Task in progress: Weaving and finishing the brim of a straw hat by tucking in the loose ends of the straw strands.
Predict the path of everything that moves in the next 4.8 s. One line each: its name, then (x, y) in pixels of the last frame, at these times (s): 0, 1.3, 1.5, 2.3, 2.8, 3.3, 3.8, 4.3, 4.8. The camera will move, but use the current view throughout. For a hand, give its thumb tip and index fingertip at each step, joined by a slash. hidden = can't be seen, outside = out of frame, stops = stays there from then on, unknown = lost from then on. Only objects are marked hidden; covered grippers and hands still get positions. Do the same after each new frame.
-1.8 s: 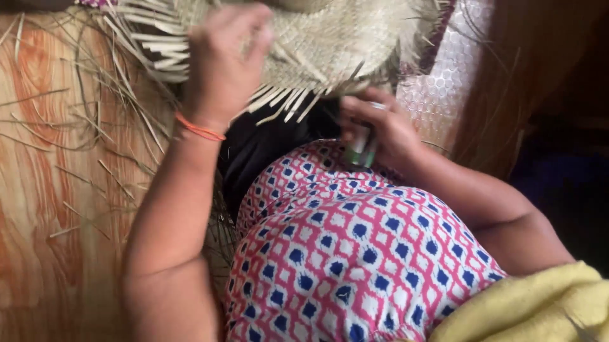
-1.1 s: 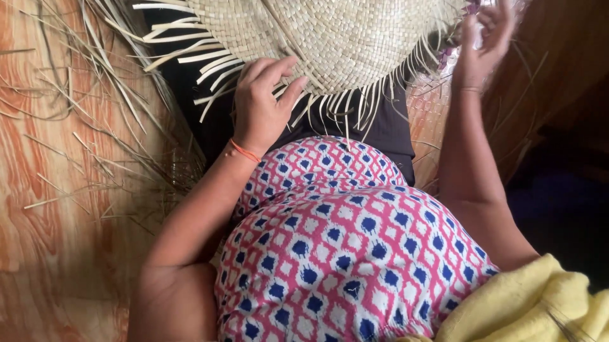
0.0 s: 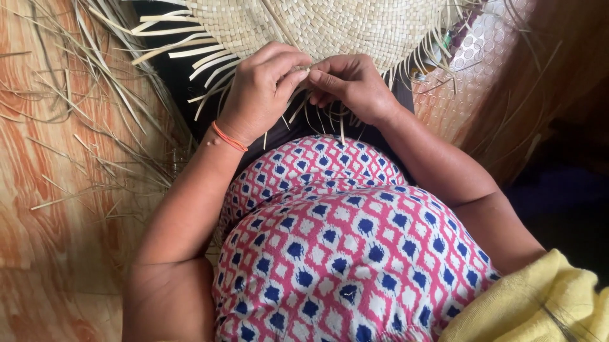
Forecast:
woven straw hat: (319, 24) (315, 28) (316, 29) (311, 19) (305, 20) outside outside outside outside
left hand: (301, 72)/(306, 62) (295, 80)/(304, 79) (298, 80)/(307, 78) (299, 73)/(305, 70) (305, 78)/(305, 76) (306, 76)/(303, 73) (289, 73)/(286, 70) (290, 76)/(288, 74) (295, 77)/(293, 75)
right hand: (312, 77)/(309, 82) (315, 93)/(313, 94) (316, 92)/(313, 92) (314, 89)/(311, 87) (311, 79)/(308, 75) (304, 85)/(303, 81) (298, 84)/(297, 81) stops

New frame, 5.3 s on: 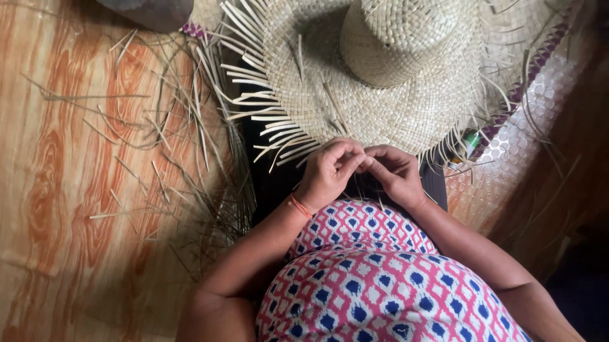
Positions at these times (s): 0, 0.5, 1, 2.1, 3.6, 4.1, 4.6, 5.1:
woven straw hat: (379, 65) (385, 62) (384, 59) (394, 64) (388, 58) (391, 65) (384, 91) (378, 107)
left hand: (363, 151)/(362, 151) (371, 167)/(374, 164) (373, 168)/(377, 166) (364, 168)/(364, 167) (355, 161)/(358, 164) (364, 160)/(361, 162) (367, 162)/(368, 156) (365, 157)/(360, 158)
right hand: (362, 157)/(361, 154) (366, 171)/(365, 168) (368, 172)/(365, 167) (362, 177)/(360, 174) (361, 176)/(359, 174) (365, 171)/(364, 166) (367, 165)/(372, 166) (366, 163)/(370, 164)

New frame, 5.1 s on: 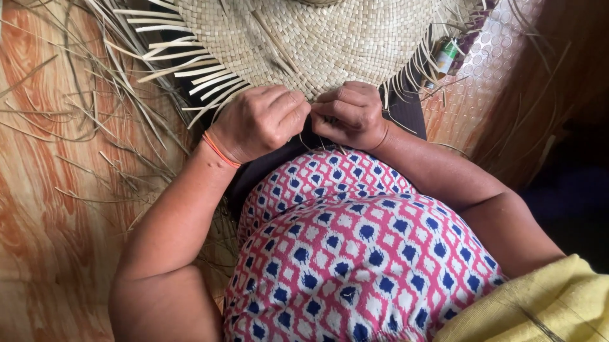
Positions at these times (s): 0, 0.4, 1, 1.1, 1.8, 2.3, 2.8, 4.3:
woven straw hat: (309, 40) (310, 49) (306, 55) (302, 57) (299, 57) (298, 58) (308, 59) (308, 53)
left hand: (302, 105)/(300, 107) (271, 136)/(290, 135) (272, 136)/(263, 101) (277, 124)/(266, 99) (306, 94)/(306, 88) (305, 93)/(305, 94) (315, 96)/(317, 91) (324, 101)/(320, 102)
right hand: (312, 112)/(318, 111) (324, 99)/(324, 94) (341, 97)/(344, 97) (338, 102)/(341, 101) (332, 100)/(328, 93) (326, 100)/(330, 102) (336, 107)/(332, 98) (345, 126)/(338, 126)

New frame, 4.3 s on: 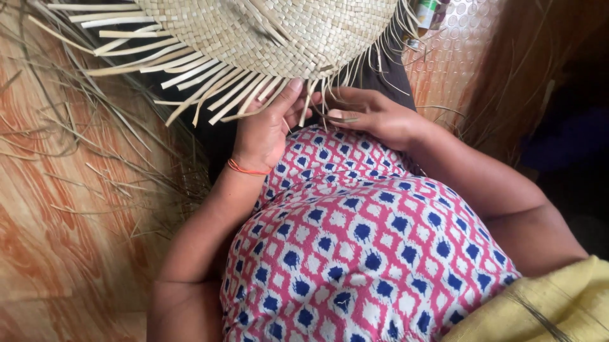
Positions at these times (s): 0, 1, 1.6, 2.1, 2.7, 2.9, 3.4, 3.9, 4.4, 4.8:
woven straw hat: (276, 32) (291, 34) (279, 32) (278, 34) (277, 37) (277, 37) (282, 25) (292, 1) outside outside
left hand: (301, 85)/(298, 87) (315, 105)/(312, 109) (309, 105)/(309, 97) (325, 82)/(302, 58) (311, 79)/(305, 68) (311, 79)/(302, 66) (319, 83)/(286, 61) (317, 79)/(287, 60) (314, 84)/(284, 65) (313, 77)/(312, 74)
right hand: (326, 112)/(321, 112) (319, 75)/(323, 70) (360, 50)/(339, 68) (334, 74)/(345, 88) (330, 79)/(327, 86) (330, 79)/(327, 86) (325, 79)/(323, 84) (324, 79)/(334, 93) (341, 92)/(341, 95) (451, 231)/(412, 220)

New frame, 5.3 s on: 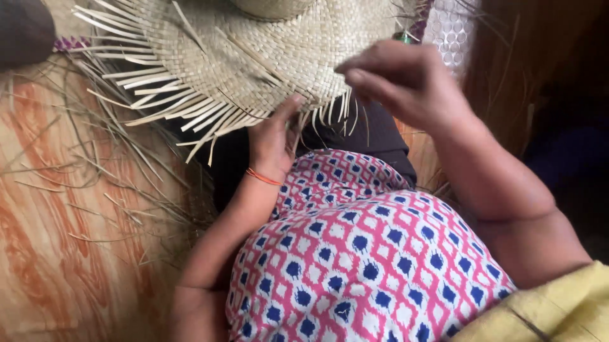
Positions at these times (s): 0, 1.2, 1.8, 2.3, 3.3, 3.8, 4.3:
woven straw hat: (268, 48) (262, 58) (266, 64) (268, 66) (267, 72) (270, 72) (272, 73)
left hand: (293, 99)/(295, 95) (305, 105)/(274, 85) (309, 106)/(283, 88) (300, 103)/(295, 93) (298, 99)/(304, 93) (297, 99)/(303, 95) (299, 99)/(305, 100)
right hand: (351, 112)/(345, 106) (310, 110)/(316, 112) (312, 105)/(321, 107) (320, 104)/(322, 107) (318, 100)/(319, 106) stops

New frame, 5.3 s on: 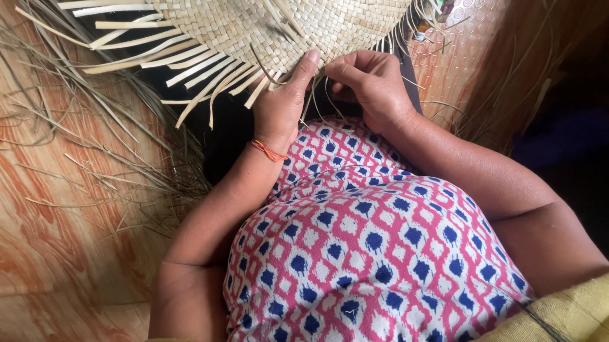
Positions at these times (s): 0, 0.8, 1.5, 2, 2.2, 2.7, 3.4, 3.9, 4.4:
left hand: (312, 60)/(313, 55) (312, 59)/(313, 60) (312, 60)/(314, 60) (315, 61)/(319, 57) (314, 61)/(317, 59) (310, 59)/(312, 57) (309, 61)/(310, 59) (309, 60)/(305, 64) (307, 62)/(309, 59)

